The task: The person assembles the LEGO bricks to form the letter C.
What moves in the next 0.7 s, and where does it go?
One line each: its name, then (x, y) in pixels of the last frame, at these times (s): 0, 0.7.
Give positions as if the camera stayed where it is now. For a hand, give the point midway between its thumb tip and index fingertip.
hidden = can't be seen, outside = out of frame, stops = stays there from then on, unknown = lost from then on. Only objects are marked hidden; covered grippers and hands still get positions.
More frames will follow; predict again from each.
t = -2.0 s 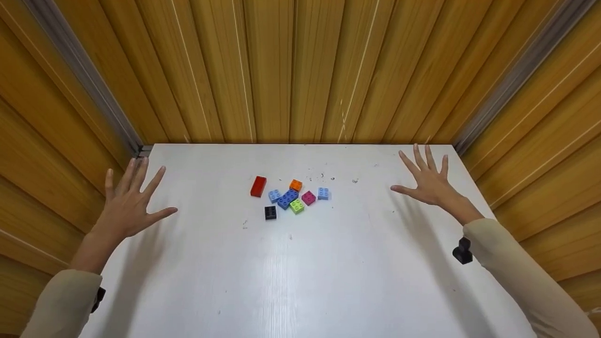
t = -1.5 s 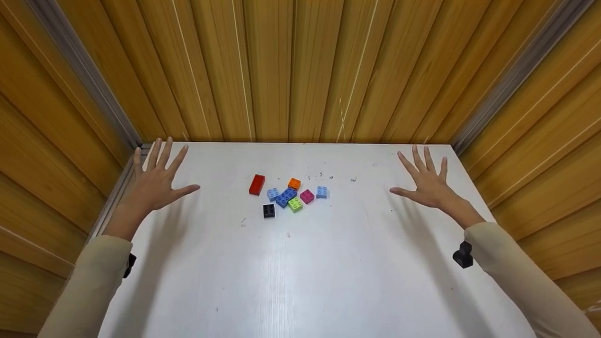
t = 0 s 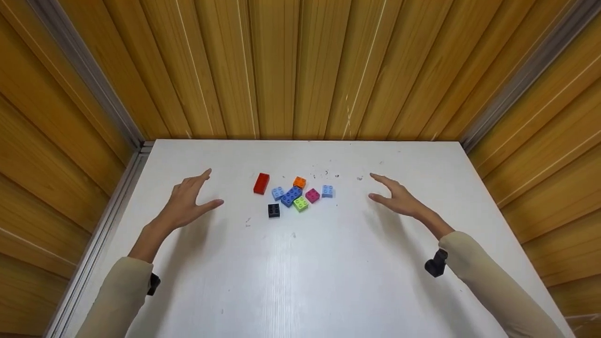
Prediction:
left hand: (222, 188) (263, 199)
right hand: (375, 188) (337, 191)

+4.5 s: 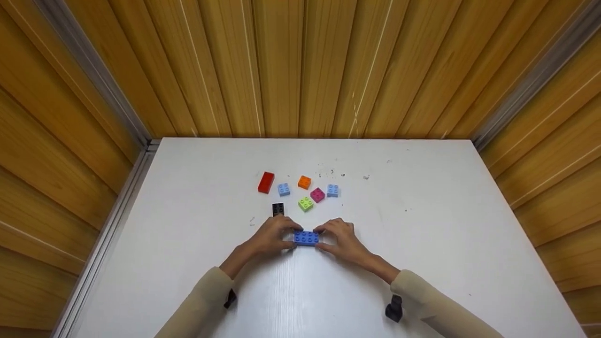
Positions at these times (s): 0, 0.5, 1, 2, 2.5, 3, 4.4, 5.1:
light blue square LEGO brick: (332, 191) (332, 191) (332, 191) (333, 194) (336, 218) (326, 230) (317, 234) (317, 235)
left hand: (305, 241) (309, 240) (309, 240) (308, 240) (308, 239) (308, 239) (305, 235) (284, 212)
right hand: (320, 242) (320, 241) (330, 223) (338, 199) (338, 220) (329, 234) (318, 240) (317, 240)

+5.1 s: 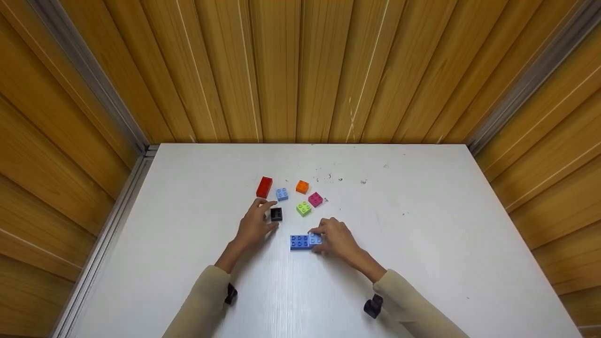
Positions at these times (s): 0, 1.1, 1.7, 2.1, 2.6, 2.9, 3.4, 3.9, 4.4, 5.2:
black square LEGO brick: (276, 214) (284, 228) (287, 238) stops
left hand: (283, 216) (292, 232) (295, 243) (295, 243) (299, 244) (299, 244) (299, 244) (300, 243) (289, 207) (289, 205)

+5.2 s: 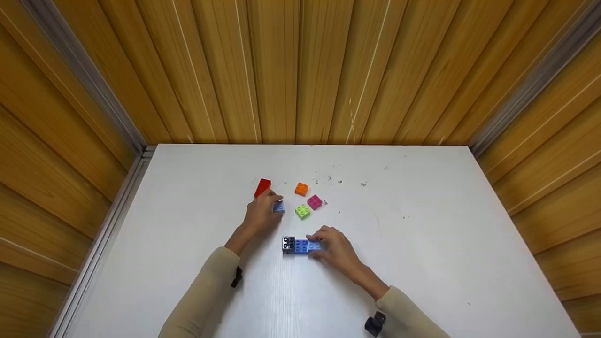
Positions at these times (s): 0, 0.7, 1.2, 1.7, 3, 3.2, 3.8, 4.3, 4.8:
light blue square LEGO brick: (279, 207) (275, 220) (282, 231) (286, 240) stops
left hand: (288, 208) (283, 224) (288, 235) (292, 244) (296, 246) (296, 246) (295, 226) (308, 212) (308, 221)

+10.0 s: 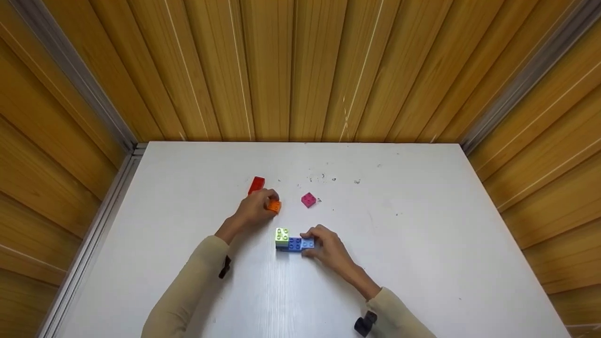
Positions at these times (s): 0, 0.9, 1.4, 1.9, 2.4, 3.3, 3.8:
orange square LEGO brick: (273, 206) (263, 215) (280, 217) (283, 229) (282, 232) stops
left hand: (282, 211) (271, 217) (288, 221) (289, 232) (289, 236) (290, 237) (292, 239)

